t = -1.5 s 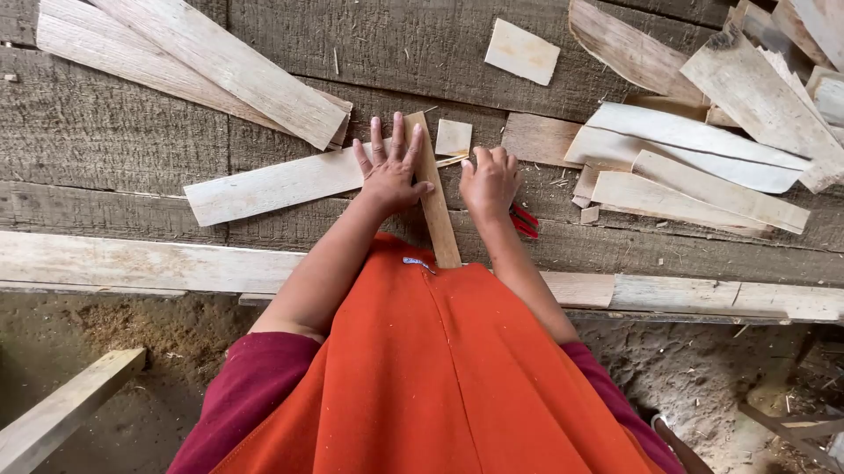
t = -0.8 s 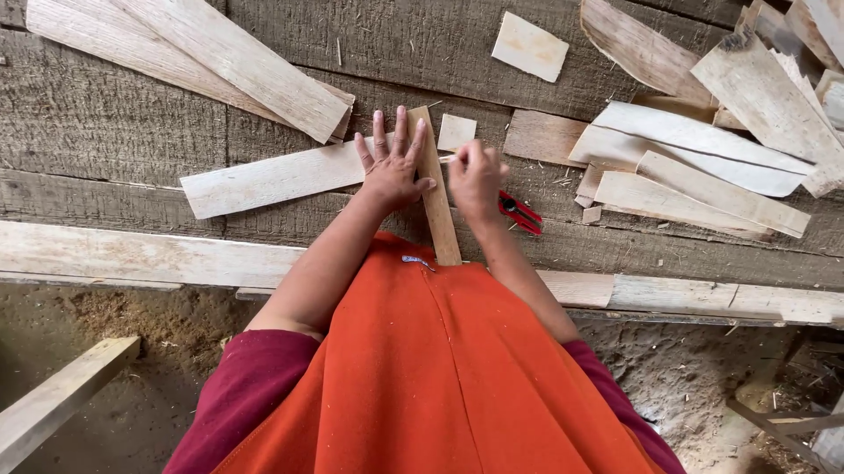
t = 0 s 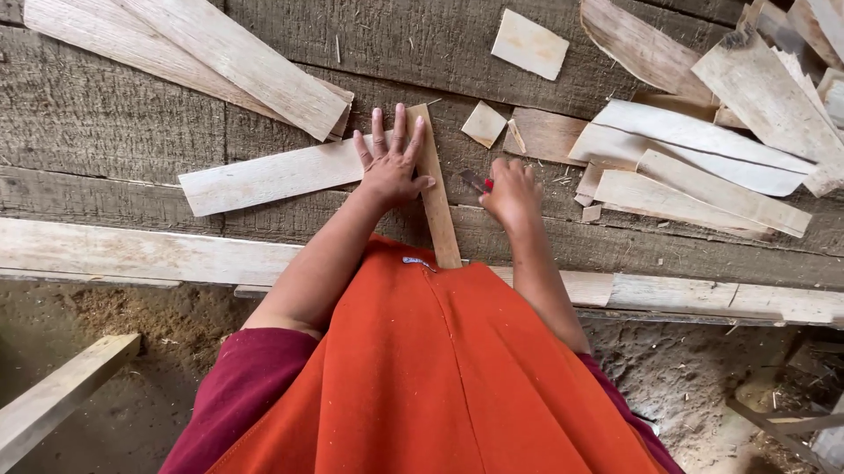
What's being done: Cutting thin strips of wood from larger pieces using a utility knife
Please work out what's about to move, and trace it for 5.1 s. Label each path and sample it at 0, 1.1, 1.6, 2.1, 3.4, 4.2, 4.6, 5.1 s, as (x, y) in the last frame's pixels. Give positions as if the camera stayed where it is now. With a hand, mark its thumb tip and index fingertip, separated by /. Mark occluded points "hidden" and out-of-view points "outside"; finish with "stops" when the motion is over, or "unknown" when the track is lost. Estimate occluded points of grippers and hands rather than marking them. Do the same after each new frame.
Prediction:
red utility knife: (491, 186) (460, 207) (475, 188) (475, 180) (572, 158) (607, 153) (547, 185) (573, 186)
wooden straightedge slat: (435, 190) (434, 192) (450, 162) (467, 188) (475, 193) stops
white wood strip: (294, 174) (292, 172) (306, 170) (232, 118) (178, 105) stops
narrow pale wood strip: (683, 162) (683, 162) (683, 162) (683, 162) (683, 162) (719, 166) (657, 179) (586, 172)
left hand: (433, 181)/(421, 120) (432, 182)/(419, 119) (390, 176)/(415, 121) (321, 157)/(348, 100) (494, 208)/(511, 199) (550, 183)/(561, 175) (533, 142)/(540, 148) (458, 111)/(462, 118)
right hand: (484, 201)/(493, 184) (450, 214)/(459, 208) (460, 208)/(476, 186) (473, 197)/(476, 168) (565, 156)/(574, 138) (605, 150)/(605, 133) (530, 173)/(532, 164) (555, 185)/(571, 143)

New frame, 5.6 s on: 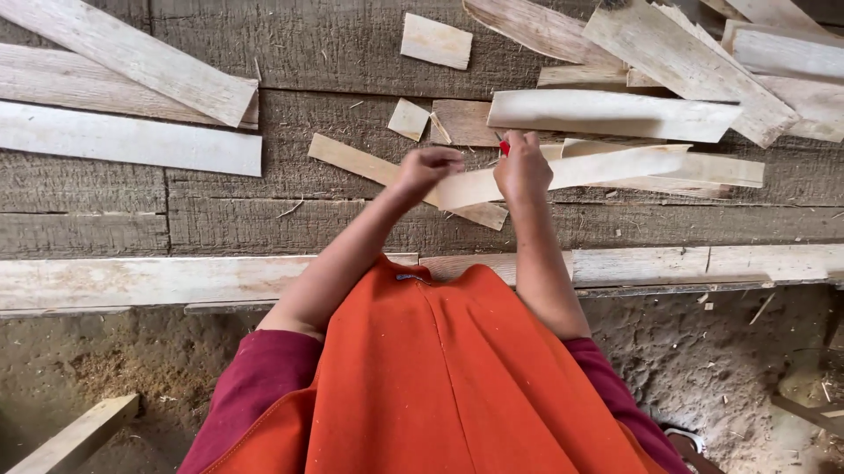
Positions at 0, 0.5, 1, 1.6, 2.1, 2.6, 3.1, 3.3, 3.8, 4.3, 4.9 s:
red utility knife: (508, 150) (523, 114) (448, 150) (507, 125) (431, 188) (473, 178) (427, 186) (443, 171) (483, 148) (402, 114) (400, 113)
wooden straightedge slat: (400, 178) (400, 178) (400, 178) (400, 178) (400, 178) (400, 178) (400, 179) (421, 157) (460, 139) (386, 103) (383, 103)
narrow pale wood strip: (561, 172) (592, 175) stops
wide pale wood strip: (613, 115) (622, 114) (526, 132) (474, 101) (416, 143) (403, 141) (315, 135) (302, 121) (279, 91) (292, 92) (296, 98)
left hand: (461, 171)/(462, 156) (458, 155)/(471, 144) (427, 130)/(435, 130) (383, 130)/(395, 120) (390, 183)/(396, 117) (385, 174)/(402, 116) (299, 176)/(309, 102) (293, 170)/(284, 93) (268, 136)/(278, 52) (349, 103)/(339, 38) (375, 93)/(352, 44)
right hand: (504, 162)/(504, 143) (519, 116)/(523, 105) (437, 155)/(439, 143) (481, 107)/(491, 108) (423, 163)/(426, 166) (462, 176)/(459, 164) (407, 189)/(420, 174) (427, 159)/(437, 160) (476, 139)/(478, 135) (379, 126)/(402, 97) (381, 121)/(395, 97)

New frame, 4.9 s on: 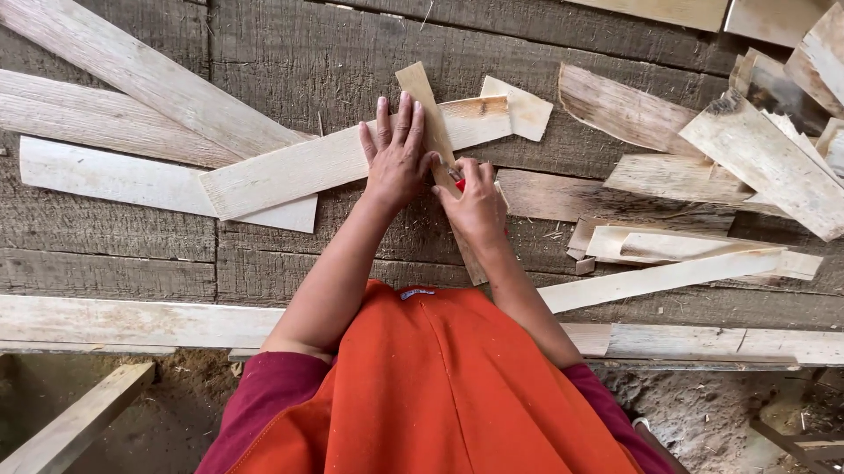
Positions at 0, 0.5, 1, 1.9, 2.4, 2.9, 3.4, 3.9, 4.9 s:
red utility knife: (462, 186) (456, 195) (455, 195) (482, 146) (454, 139) (460, 163) (463, 184) (456, 138) (464, 169)
right hand: (440, 190)/(459, 168) (438, 196)/(453, 168) (438, 193)/(454, 167) (477, 135)/(484, 130) (445, 140)/(453, 132) (442, 138)/(451, 137) (452, 179)/(462, 175) (445, 131)/(455, 133) (447, 152)/(455, 152)

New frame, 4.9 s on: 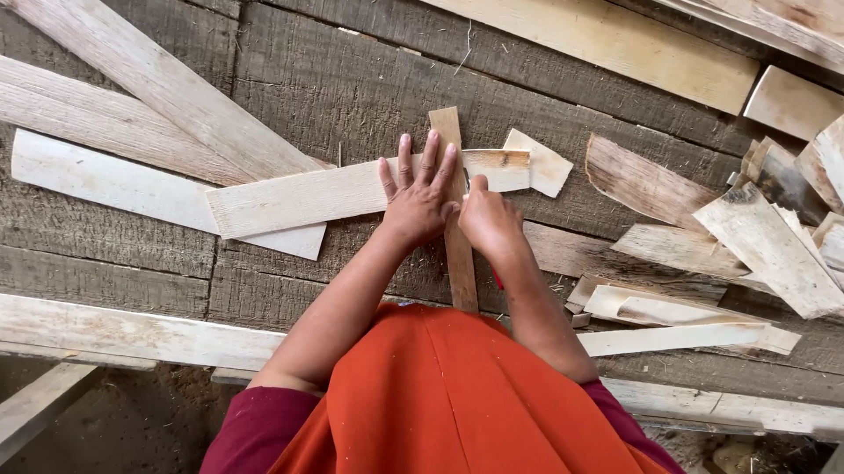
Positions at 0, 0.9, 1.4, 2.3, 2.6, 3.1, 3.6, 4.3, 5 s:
red utility knife: (479, 217) (478, 235) (530, 186) (487, 248) (477, 213) (469, 186) (479, 251) (468, 234) (550, 179)
wooden straightedge slat: (455, 217) (453, 218) (453, 214) (455, 212) (452, 212) (453, 210) (457, 215) (441, 201) (433, 200)
wide pale wood strip: (364, 188) (365, 186) (361, 187) (332, 189) (327, 190) (326, 191) (325, 187) (181, 143) (179, 137)
curled brown-stained wood offcut: hidden hidden (496, 169) (523, 161) stops
left hand: (456, 208)/(453, 148) (458, 206)/(454, 147) (458, 206)/(452, 148) (461, 207)/(445, 144) (450, 209)/(445, 149) (451, 209)/(444, 148) (436, 212)/(445, 144) (370, 213)/(361, 167) (478, 223)/(495, 196)
right hand: (465, 199)/(472, 198) (468, 229)/(477, 226) (515, 184)/(540, 170) (473, 222)/(485, 216) (461, 176)/(473, 175) (461, 181)/(468, 176) (445, 248)/(474, 226) (431, 234)/(454, 218) (529, 176)/(563, 156)

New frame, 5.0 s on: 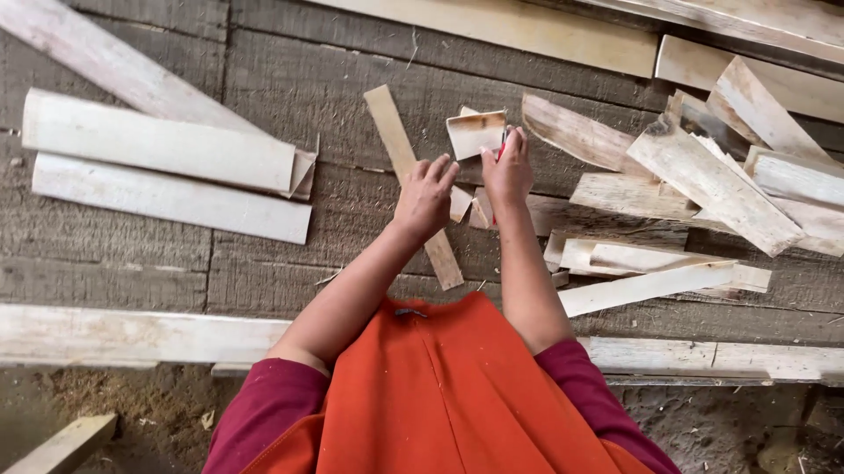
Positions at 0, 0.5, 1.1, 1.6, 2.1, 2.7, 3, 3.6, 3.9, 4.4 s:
red utility knife: (502, 151) (508, 178) (511, 167) (500, 226) (549, 285) (537, 245) (530, 230) (529, 227) (542, 224) (581, 226)
rectangular pale wood offcut: (475, 118) (475, 118) (481, 139) (465, 201) (509, 313) (511, 297) stops
curled brown-stained wood offcut: (476, 134) (482, 143) (473, 148) (455, 200) (520, 306) (527, 309) stops
left hand: (446, 197)/(455, 169) (454, 150)/(459, 104) (440, 208)/(451, 196) (439, 210)/(440, 203) (505, 305)/(513, 289) (472, 249)/(468, 217) (473, 229)/(467, 205) (461, 224)/(464, 200) (484, 226)/(489, 213) (475, 214)/(467, 180)
right hand: (484, 152)/(509, 130) (489, 171)/(508, 158) (494, 152)/(499, 150) (480, 211)/(486, 202) (542, 302)/(538, 289) (529, 255)/(530, 238) (538, 246)/(527, 215) (535, 243)/(528, 219) (550, 225)/(542, 224) (561, 211)/(569, 203)

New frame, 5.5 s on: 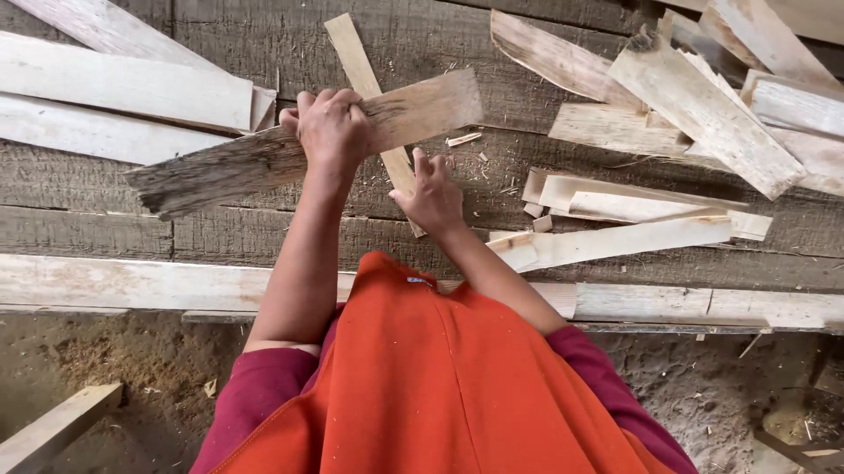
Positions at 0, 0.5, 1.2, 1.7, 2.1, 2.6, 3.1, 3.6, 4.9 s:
red utility knife: (422, 178) (485, 146) (432, 154) (431, 155) (429, 156) (432, 151) (433, 150) (461, 108) (446, 135)
wooden straightedge slat: (384, 134) (485, 103) (417, 110) (418, 115) (418, 115) (419, 112) (420, 110) (420, 106) (422, 102)
weathered brown wood strip: (306, 144) (289, 93) (300, 86) (300, 88) (301, 88) (295, 90) (291, 91) (282, 91) (277, 91)
left hand: (344, 111)/(365, 107) (333, 80)/(342, 62) (401, 106)/(389, 47) (419, 104)/(412, 61) (420, 106)/(411, 59) (420, 106)/(412, 60) (419, 106)/(411, 59) (425, 115)/(417, 54) (424, 118)/(414, 55)
right hand: (392, 194)/(417, 154) (466, 153)/(491, 123) (415, 164)/(435, 121) (416, 165)/(436, 122) (413, 168)/(436, 123) (412, 165)/(433, 122) (410, 163)/(433, 120) (456, 88)/(460, 87) (433, 106)/(437, 113)

